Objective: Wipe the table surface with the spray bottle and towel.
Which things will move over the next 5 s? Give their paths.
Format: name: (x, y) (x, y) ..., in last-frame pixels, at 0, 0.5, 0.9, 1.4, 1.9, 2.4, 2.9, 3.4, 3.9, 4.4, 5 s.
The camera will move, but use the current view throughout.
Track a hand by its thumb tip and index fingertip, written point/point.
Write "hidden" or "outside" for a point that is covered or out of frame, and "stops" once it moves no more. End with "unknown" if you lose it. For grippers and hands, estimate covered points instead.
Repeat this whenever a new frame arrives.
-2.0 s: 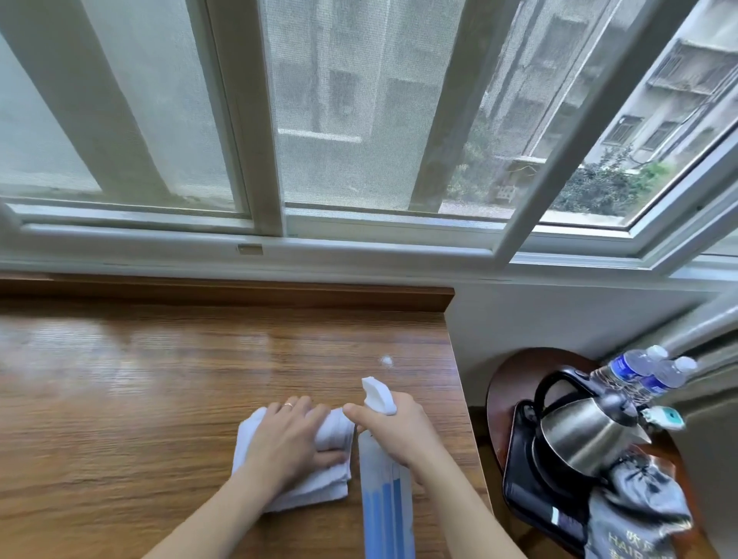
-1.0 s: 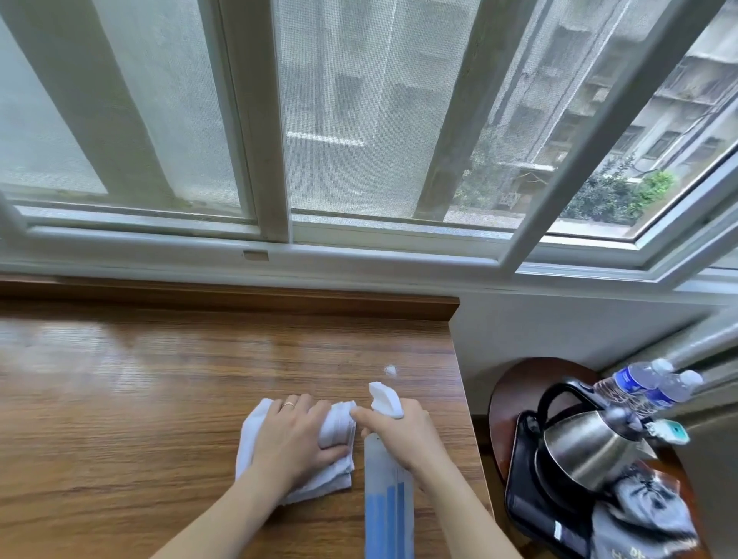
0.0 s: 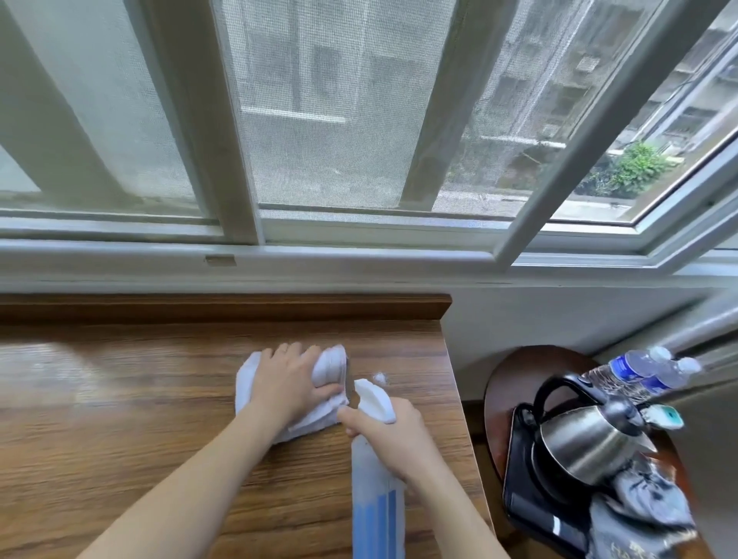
white folded towel: (293, 394) (290, 420) (299, 365) (294, 394) (293, 383) (293, 375) (294, 388) (298, 360) (288, 419) (296, 364) (291, 428)
spray bottle with blue liquid: (377, 479) (371, 473) (373, 471) (375, 476) (369, 455) (375, 449) (377, 444) (388, 459) (391, 469) (399, 497) (424, 536)
left hand: (339, 388)/(311, 368) (337, 412)/(308, 395) (341, 360)/(316, 340) (339, 388)/(313, 370) (337, 374)/(311, 358) (339, 367)/(316, 345) (339, 380)/(314, 362) (343, 351)/(316, 336) (335, 411)/(309, 394) (341, 356)/(318, 336) (340, 419)/(316, 393)
right hand: (341, 410)/(352, 428) (334, 406)/(339, 419) (337, 405)/(352, 426) (339, 407)/(348, 425) (336, 387)/(343, 406) (341, 378)/(352, 397) (341, 375)/(347, 388) (353, 385)/(369, 405) (354, 396)/(366, 415) (360, 422)/(378, 436) (382, 451)/(392, 459)

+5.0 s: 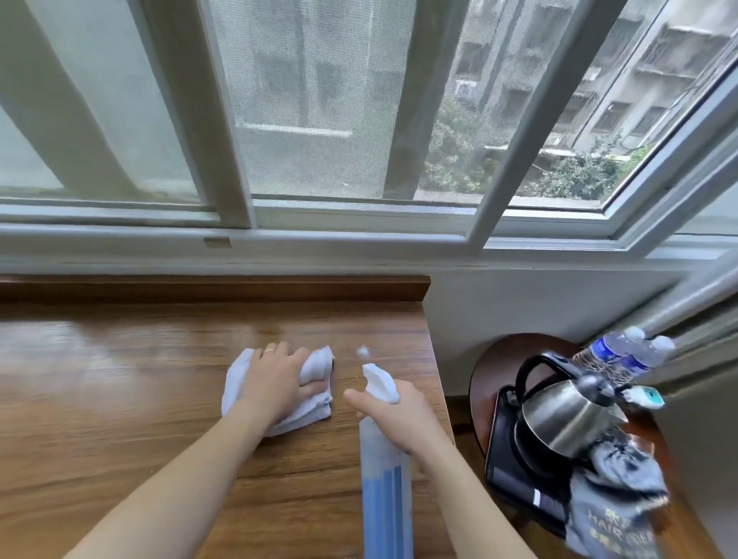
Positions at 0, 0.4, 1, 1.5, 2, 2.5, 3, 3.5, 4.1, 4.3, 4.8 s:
white folded towel: (279, 391) (269, 469) (269, 463) (270, 466) (262, 496) (269, 548) (293, 480) (289, 539) (295, 540) (300, 513) outside
spray bottle with blue liquid: (385, 464) (404, 496) outside outside outside outside outside outside outside outside outside
left hand: (323, 383)/(303, 363) (319, 457)/(298, 434) (319, 458)/(297, 432) (320, 456)/(303, 418) (316, 483)/(299, 442) (324, 537)/(304, 499) (341, 472)/(315, 449) (347, 535)/(331, 487) (347, 524)/(324, 492) (353, 494)/(327, 465) outside/(336, 553)
right hand: (348, 389)/(363, 406) (361, 413)/(378, 425) (343, 470)/(362, 484) outside outside outside outside outside outside outside outside

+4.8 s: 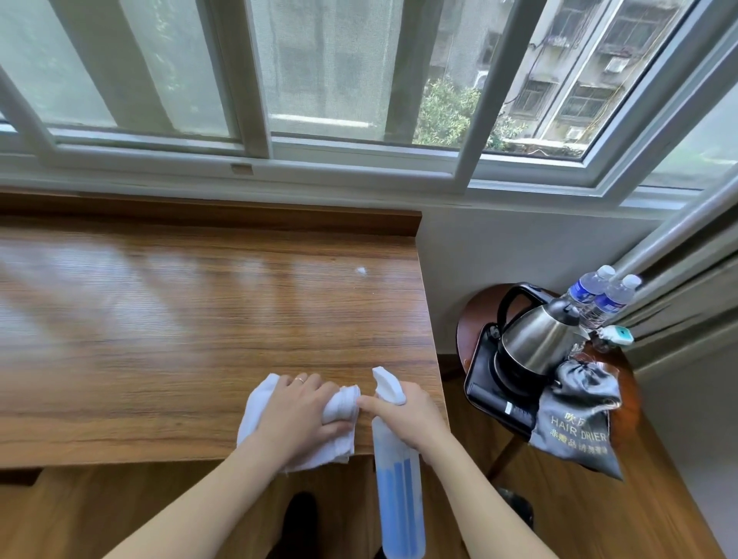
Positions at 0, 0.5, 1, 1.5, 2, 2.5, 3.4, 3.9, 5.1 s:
white folded towel: (299, 423) (305, 422) (314, 398) (315, 421) (320, 386) (320, 420) (318, 364) (319, 365) (330, 322)
spray bottle with blue liquid: (397, 463) (400, 452) (402, 446) (399, 435) (401, 436) (411, 425) (387, 401) (416, 384) (403, 333)
left hand: (350, 424)/(331, 402) (352, 411)/(330, 393) (360, 387)/(337, 373) (361, 419)/(339, 397) (366, 378)/(341, 365) (367, 420)/(343, 399) (360, 358)/(340, 343) (361, 359)/(341, 344) (370, 315)/(347, 305)
right hand: (358, 396)/(375, 410) (363, 388)/(379, 401) (368, 382)/(380, 395) (364, 371)/(382, 388) (367, 372)/(377, 385) (377, 361)/(393, 378) (363, 339)/(371, 350) (380, 324)/(389, 340) (370, 286)/(375, 302)

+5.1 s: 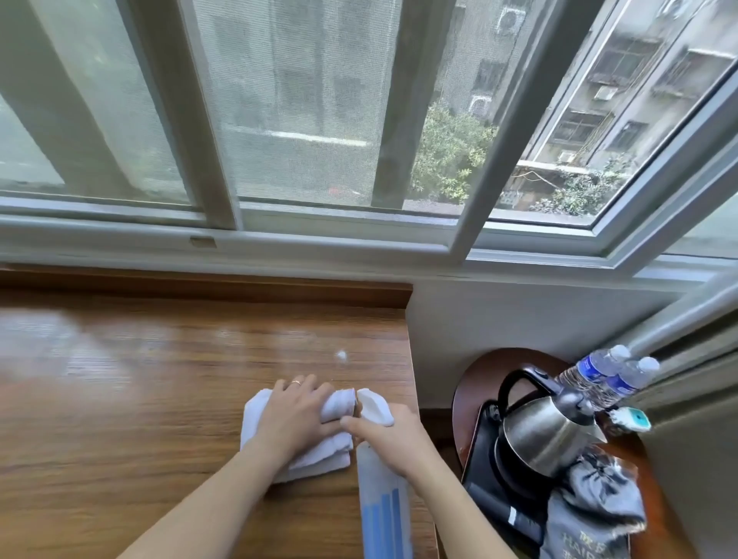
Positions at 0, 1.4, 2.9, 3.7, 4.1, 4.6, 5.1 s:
white folded towel: (297, 435) (308, 386) (310, 369) (315, 342) (309, 367) (312, 355) (314, 333)
spray bottle with blue liquid: (383, 486) (380, 426) (379, 412) (379, 405) (380, 391) stops
left hand: (347, 425)/(320, 409) (350, 379)/(329, 365) (351, 359)/(331, 351) (354, 335)/(339, 323) (352, 367)/(336, 348) (349, 342)/(331, 334) (353, 325)/(334, 315)
right hand: (342, 421)/(350, 429) (342, 365)/(348, 373) (347, 352)/(350, 366) (347, 349)/(353, 363) (351, 327)/(356, 341) (352, 324)/(356, 334) (355, 328)/(363, 343)

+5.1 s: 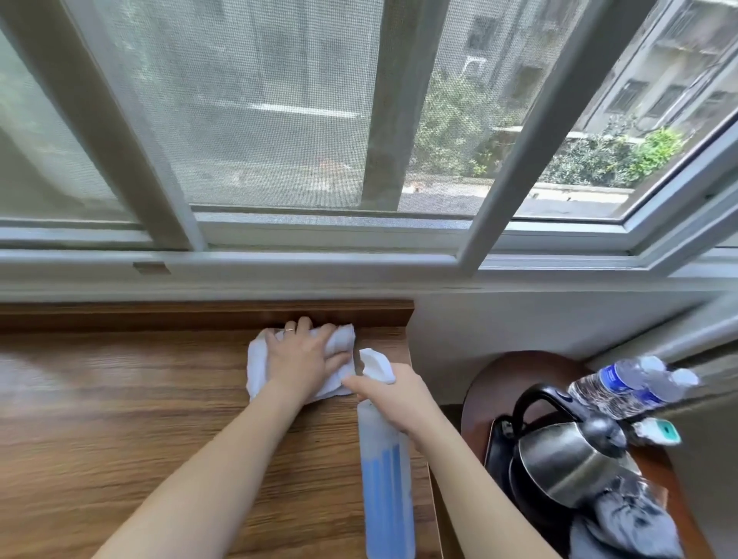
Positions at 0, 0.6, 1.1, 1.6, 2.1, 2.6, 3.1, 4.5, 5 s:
white folded towel: (301, 364) (300, 447) (307, 397) (308, 394) (311, 447) (312, 446) (319, 433) (358, 402) (361, 365)
spray bottle with blue liquid: (384, 454) (410, 482) (435, 494) (453, 504) (458, 509) (467, 513) (464, 504) (458, 447) (462, 450)
left hand: (347, 353)/(324, 338) (351, 455)/(333, 420) (355, 384)/(330, 370) (361, 388)/(337, 367) (365, 448)/(339, 419) (365, 440)/(336, 418) (371, 421)/(346, 403) (403, 388)/(378, 372) (406, 354)/(383, 334)
right hand: (347, 375)/(358, 390) (367, 402)/(383, 419) (386, 426)/(408, 430) (395, 437)/(429, 442) (398, 446)/(434, 448) (413, 443)/(447, 450) (414, 439)/(447, 444) (416, 397)/(431, 403) (418, 399)/(436, 406)

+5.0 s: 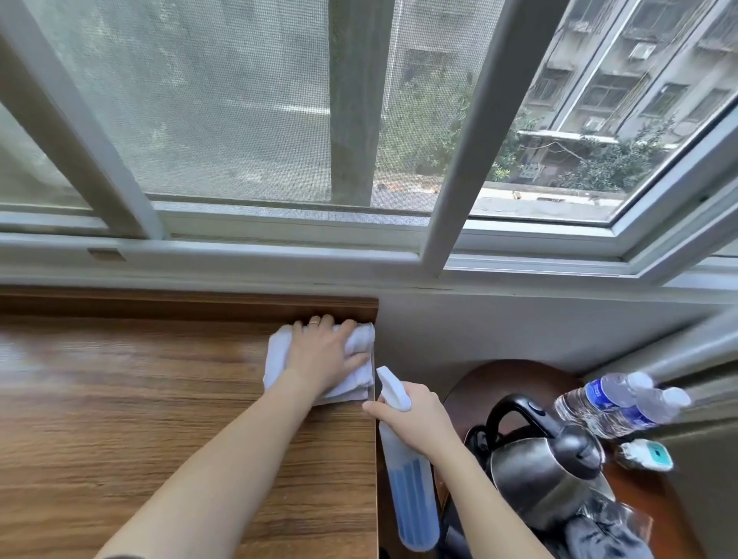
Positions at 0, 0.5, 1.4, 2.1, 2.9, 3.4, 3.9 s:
white folded towel: (319, 363) (306, 416) (314, 395) (307, 462) (303, 462) (296, 495) (304, 460)
spray bottle with blue liquid: (407, 459) (404, 474) (410, 483) (411, 506) (411, 501) (405, 513) (399, 542)
left hand: (366, 355)/(346, 333) (359, 415)/(332, 388) (366, 392)/(342, 363) (361, 455)/(333, 431) (358, 466)/(334, 443) (353, 498)/(327, 471) (357, 456)/(327, 437)
right hand: (366, 402)/(388, 410) (362, 416)/(384, 426) (364, 423)/(390, 434) (366, 444)/(388, 454) (366, 436)/(398, 447) (356, 451)/(387, 456) (357, 479)/(374, 480)

